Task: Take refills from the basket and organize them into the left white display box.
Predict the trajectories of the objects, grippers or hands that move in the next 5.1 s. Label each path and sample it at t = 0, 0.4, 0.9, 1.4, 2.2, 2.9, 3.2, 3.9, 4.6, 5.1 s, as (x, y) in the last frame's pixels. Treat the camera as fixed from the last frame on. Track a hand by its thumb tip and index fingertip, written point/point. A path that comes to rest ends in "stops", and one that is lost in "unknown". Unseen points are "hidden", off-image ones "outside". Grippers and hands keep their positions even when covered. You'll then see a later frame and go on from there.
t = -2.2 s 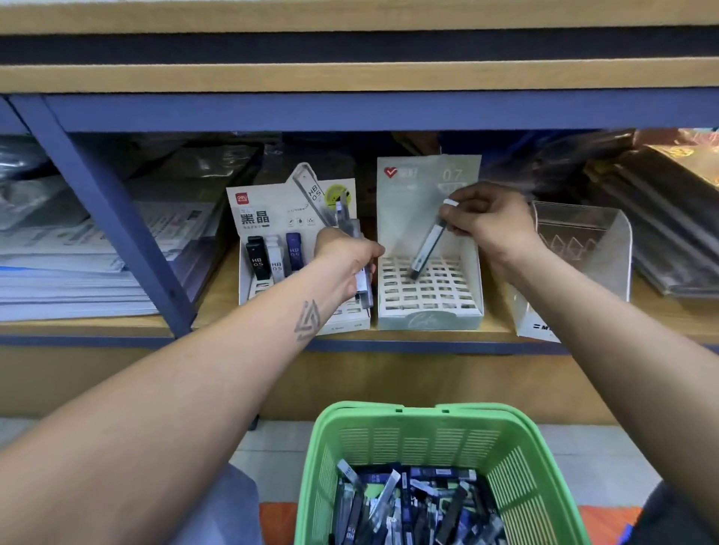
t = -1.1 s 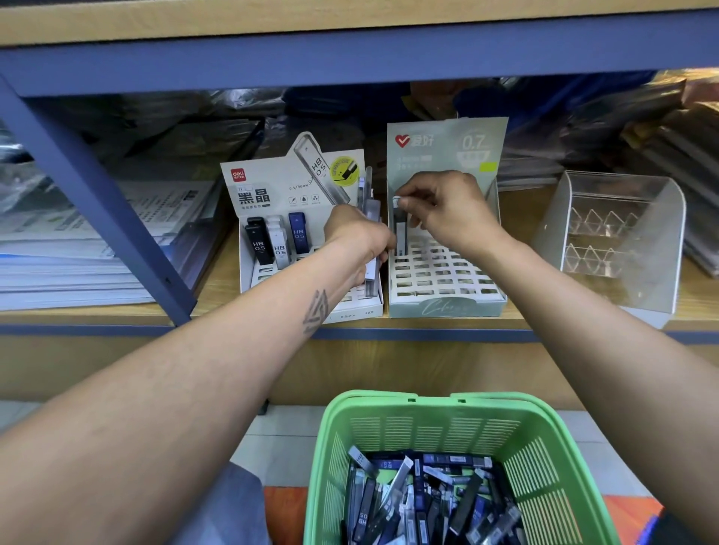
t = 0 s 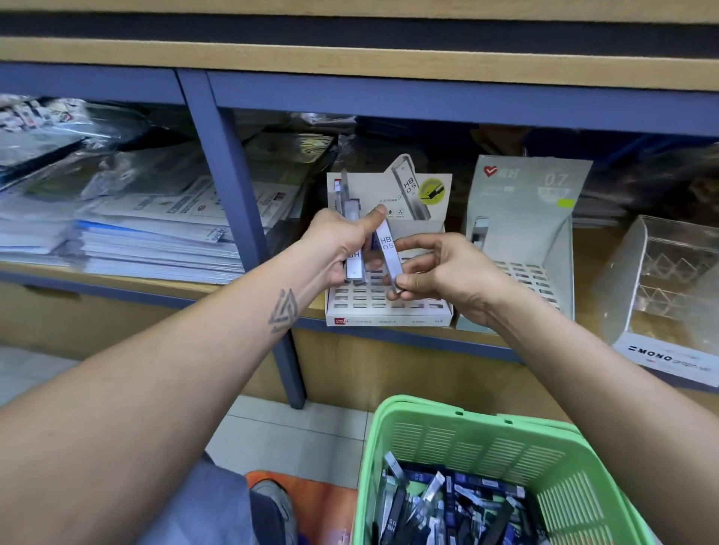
small bunch of refill cases: (351, 230) (331, 223) (311, 259) (314, 261) (312, 239) (311, 253) (322, 267) (310, 254) (326, 261) (315, 251)
white HB refill case: (389, 252) (371, 265) (365, 253) (357, 253) (356, 250) (356, 247) hidden hidden hidden hidden
white HB refill case: hidden hidden hidden hidden (353, 245) (375, 259) (359, 255) (357, 257) hidden hidden
white HB refill case: hidden hidden hidden hidden hidden hidden hidden hidden (352, 232) (370, 244)
left hand: (388, 208)/(379, 226) (372, 229)/(366, 229) (349, 241)/(332, 256) (346, 229)/(333, 255) (353, 227)/(347, 235) (337, 250)/(333, 250) (329, 257)/(333, 254) (340, 242)/(332, 249) (377, 256)/(364, 259) (341, 254)/(343, 251)
right hand: (398, 286)/(390, 256) (368, 265)/(377, 274) (373, 234)/(368, 226) (362, 244)/(360, 232) (352, 274)/(355, 264) (392, 248)/(381, 230) (368, 234)/(364, 225) (372, 242)/(358, 240) (350, 224)/(362, 213) (388, 227)/(387, 223)

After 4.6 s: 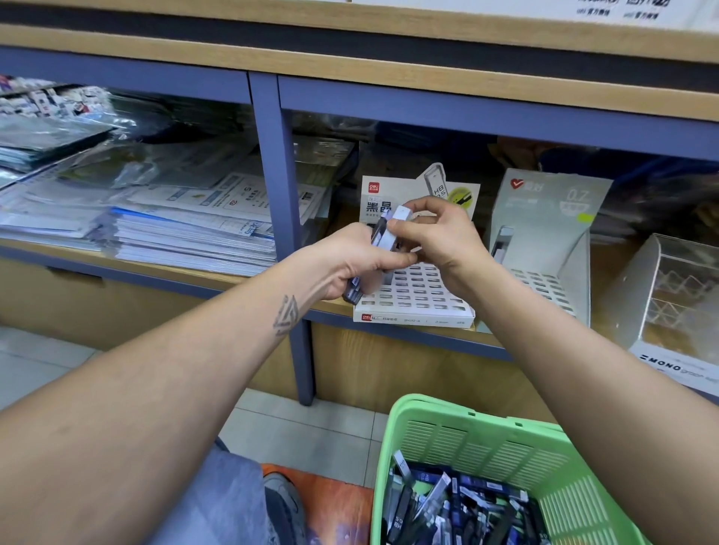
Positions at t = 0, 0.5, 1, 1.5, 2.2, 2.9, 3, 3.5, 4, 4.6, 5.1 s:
small bunch of refill cases: (366, 258) (352, 249) (344, 262) (342, 264) (366, 245) hidden hidden hidden hidden hidden hidden
white HB refill case: (390, 234) (404, 246) (389, 266) (387, 268) hidden hidden hidden hidden (398, 259) stops
grey refill case with pink label: hidden hidden hidden hidden (391, 244) (480, 236) (506, 245) (535, 256) (533, 245) (529, 251) (528, 257)
grey refill case with purple label: hidden hidden hidden hidden hidden (438, 239) (457, 244) (490, 252) (480, 270) (476, 275) (472, 281)
left hand: (416, 257)/(402, 259) (377, 253)/(379, 250) (363, 278)/(355, 265) (363, 260)/(363, 268) (395, 237)/(404, 250) (463, 213)/(474, 231) (480, 218)/(486, 236) (514, 230)/(499, 235) (492, 251)/(480, 249) (484, 258)/(478, 249) (488, 265)/(474, 259)
right hand: (391, 225)/(402, 216) (424, 231)/(422, 227) (398, 251)/(394, 247) (399, 252)/(389, 249) (413, 220)/(407, 207) (498, 204)/(500, 198) (520, 211)/(522, 204) (536, 227)/(545, 215) (535, 222)/(542, 212) (528, 232)/(532, 221) (532, 240)/(531, 237)

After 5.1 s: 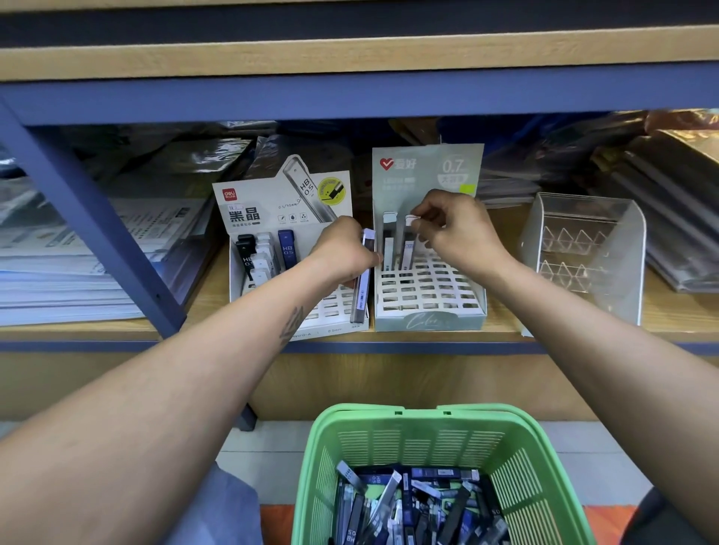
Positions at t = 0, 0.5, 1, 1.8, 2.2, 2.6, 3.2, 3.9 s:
grey refill case with purple label: (362, 276) (363, 278) (355, 269) (386, 273) (434, 230) (430, 235) (427, 243) (429, 243)
left hand: (378, 255)/(364, 250) (376, 257)/(365, 249) (374, 246)/(357, 240) (417, 250)/(403, 246) (383, 236)/(417, 202) (393, 231)/(411, 209) (414, 220)/(419, 213) (392, 220)/(402, 195)
right hand: (414, 221)/(412, 218) (418, 217)/(416, 216) (432, 219)/(411, 205) (411, 216)/(409, 206) (440, 200)/(440, 189) (438, 204)/(439, 200) (428, 216)/(427, 211) (452, 223)/(439, 200)

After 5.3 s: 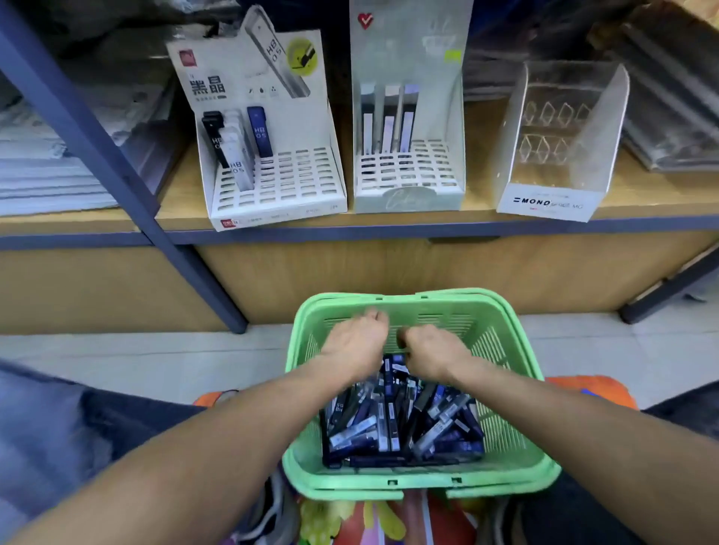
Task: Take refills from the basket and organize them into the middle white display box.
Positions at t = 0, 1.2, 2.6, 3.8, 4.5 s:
left hand: (366, 347)/(379, 323) (394, 407)/(358, 397) (390, 386)/(363, 357) (386, 381)/(373, 359) (391, 377)/(374, 357)
right hand: (418, 355)/(408, 349) (406, 412)/(437, 379) (410, 388)/(405, 372) (374, 434)/(369, 399) (383, 415)/(375, 382)

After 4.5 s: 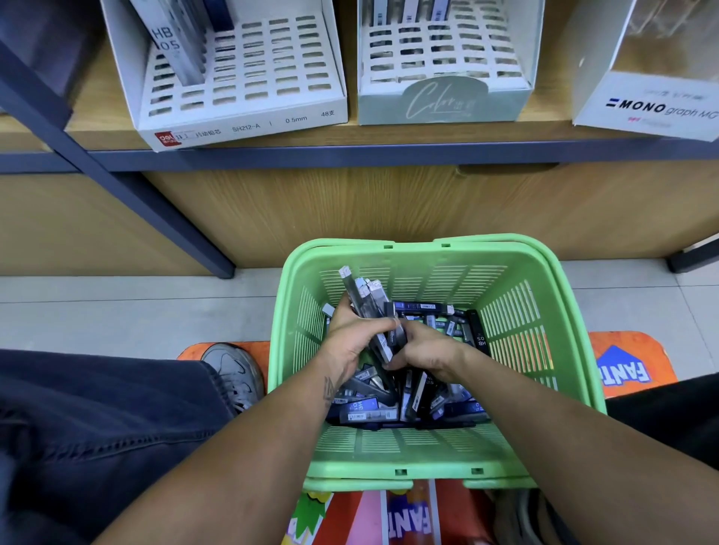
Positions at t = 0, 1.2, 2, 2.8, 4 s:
large bunch of refill cases: (374, 315) (376, 318) (390, 245) (466, 10) (524, 18)
short dark refill case: hidden hidden (444, 227) outside (631, 41)
left hand: (399, 330)/(379, 304) (413, 307)/(377, 297) (456, 244)/(423, 232) (542, 8)/(517, 24) (623, 0)/(573, 3)
right hand: (389, 370)/(380, 332) (412, 319)/(394, 298) (475, 207)/(457, 196) outside (651, 29)/(653, 6)

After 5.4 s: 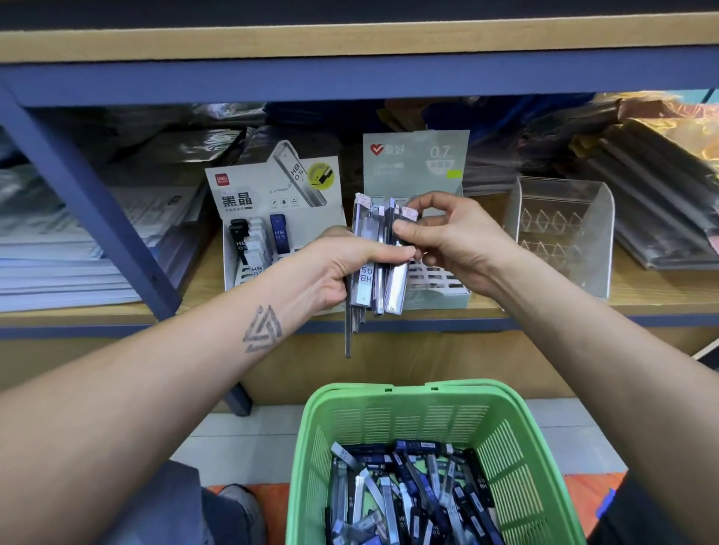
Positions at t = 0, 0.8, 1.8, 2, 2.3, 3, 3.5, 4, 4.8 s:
large bunch of refill cases: (373, 258) (340, 248) (347, 249) (347, 250) (348, 250) (343, 245) (368, 248) (365, 247) (342, 253)
grey refill case with pink label: (400, 261) (397, 228) stops
grey refill case with pink label: hidden hidden hidden hidden hidden hidden (393, 246) (403, 246) (409, 226)
left hand: (412, 259)/(409, 249) (377, 248)/(351, 244) (374, 252)/(348, 239) (372, 251)/(347, 239) (371, 253)/(348, 240) (376, 248)/(346, 238) (402, 258)/(404, 246) (402, 254)/(398, 244) (374, 256)/(370, 253)
right hand: (395, 230)/(406, 216) (408, 199)/(406, 185) (400, 197)/(403, 191) (398, 201)/(403, 195) (401, 203)/(399, 200) (411, 207)/(397, 189) (395, 217)/(391, 213) (416, 212)/(413, 201) (413, 203)/(412, 182)

